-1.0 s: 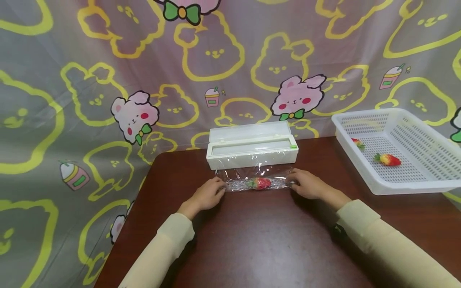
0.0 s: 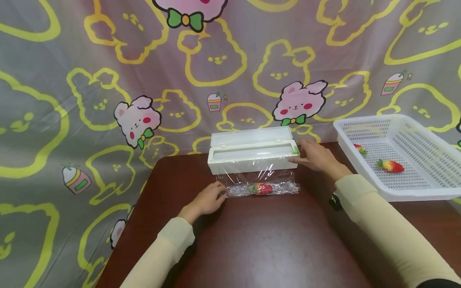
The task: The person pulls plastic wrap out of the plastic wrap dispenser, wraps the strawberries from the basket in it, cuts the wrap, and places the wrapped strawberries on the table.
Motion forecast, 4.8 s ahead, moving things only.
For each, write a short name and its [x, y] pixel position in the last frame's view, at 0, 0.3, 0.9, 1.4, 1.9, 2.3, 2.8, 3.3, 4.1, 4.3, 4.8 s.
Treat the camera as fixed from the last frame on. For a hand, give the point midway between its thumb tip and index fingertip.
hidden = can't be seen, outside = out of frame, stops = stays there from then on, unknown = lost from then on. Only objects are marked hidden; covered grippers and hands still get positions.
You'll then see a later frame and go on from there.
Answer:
clear plastic wrap sheet: [257, 184] [258, 184] [283, 181] [283, 181] [283, 181] [283, 181] [283, 181] [283, 181] [283, 181] [283, 181] [259, 183]
green slide cutter: [295, 150] [295, 150] [295, 150] hidden hidden hidden hidden [211, 160] stops
left hand: [227, 195] [228, 195] [269, 171] [296, 155] [294, 153] [290, 153] [225, 159] [215, 164] [213, 158] [221, 176] [227, 194]
right hand: [292, 152] [290, 150] [290, 152] [292, 157] [295, 156] [291, 155] [291, 152] [290, 153] [300, 155] [299, 175] [291, 194]

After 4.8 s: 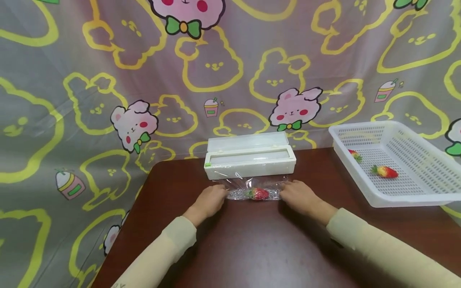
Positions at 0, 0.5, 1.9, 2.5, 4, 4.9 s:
red strawberry: [259, 194] [266, 209] [267, 214] [265, 208] stops
clear plastic wrap sheet: [255, 188] [256, 199] [260, 206] [260, 203] stops
left hand: [224, 199] [225, 213] [223, 215] [222, 210] stops
right hand: [287, 199] [297, 212] [300, 213] [298, 207] [297, 213] [299, 210]

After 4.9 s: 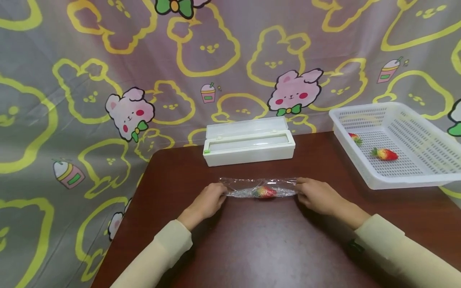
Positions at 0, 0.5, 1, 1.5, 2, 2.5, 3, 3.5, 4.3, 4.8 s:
red strawberry: [266, 192] [267, 188] [267, 185] [268, 185] [266, 185] [266, 188] [263, 188] [263, 187] [267, 182] [266, 179]
clear plastic wrap sheet: [260, 189] [262, 189] [263, 185] [263, 185] [261, 185] [260, 188] [258, 188] [258, 187] [260, 182] [260, 179]
left hand: [226, 197] [227, 186] [229, 180] [240, 183] [231, 183] [228, 190] [248, 188] [248, 187] [254, 184] [256, 179]
right hand: [298, 195] [298, 186] [296, 177] [283, 184] [292, 185] [291, 187] [266, 189] [265, 190] [266, 185] [266, 182]

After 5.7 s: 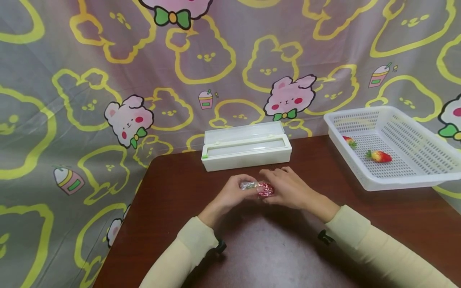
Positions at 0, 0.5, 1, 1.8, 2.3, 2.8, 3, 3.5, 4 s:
right hand: [261, 189] [266, 191] [267, 187] [260, 188] [261, 187] [261, 195] [261, 197] stops

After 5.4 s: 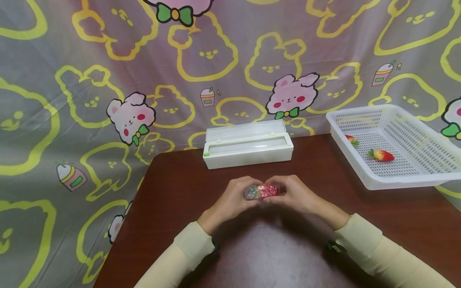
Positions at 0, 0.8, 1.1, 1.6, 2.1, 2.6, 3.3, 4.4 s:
red strawberry: [266, 191] [267, 194] [268, 193] [275, 191] [280, 186] [288, 180] [319, 169] [323, 169]
clear plastic wrap sheet: [261, 192] [262, 194] [262, 193] [270, 191] [275, 186] [281, 180] [314, 168] [317, 168]
left hand: [263, 193] [263, 196] [265, 196] [268, 193] [264, 188] [248, 174] [208, 161] [236, 159]
right hand: [263, 195] [264, 198] [266, 198] [274, 195] [279, 189] [286, 183] [319, 171] [325, 171]

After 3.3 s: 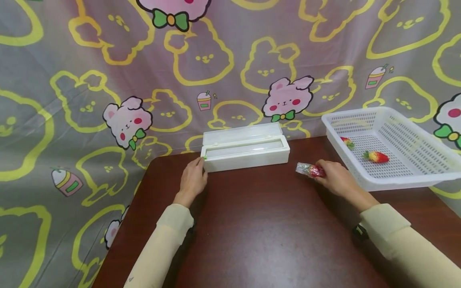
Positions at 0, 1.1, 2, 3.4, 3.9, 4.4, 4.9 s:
green slide cutter: [204, 158] hidden hidden hidden hidden hidden [283, 147]
left hand: [205, 164] [233, 161] [255, 155] [215, 152] [211, 152] [207, 150] [203, 151]
right hand: [316, 172] [321, 173] [269, 143] [270, 145] [274, 144] [280, 143] [284, 139]

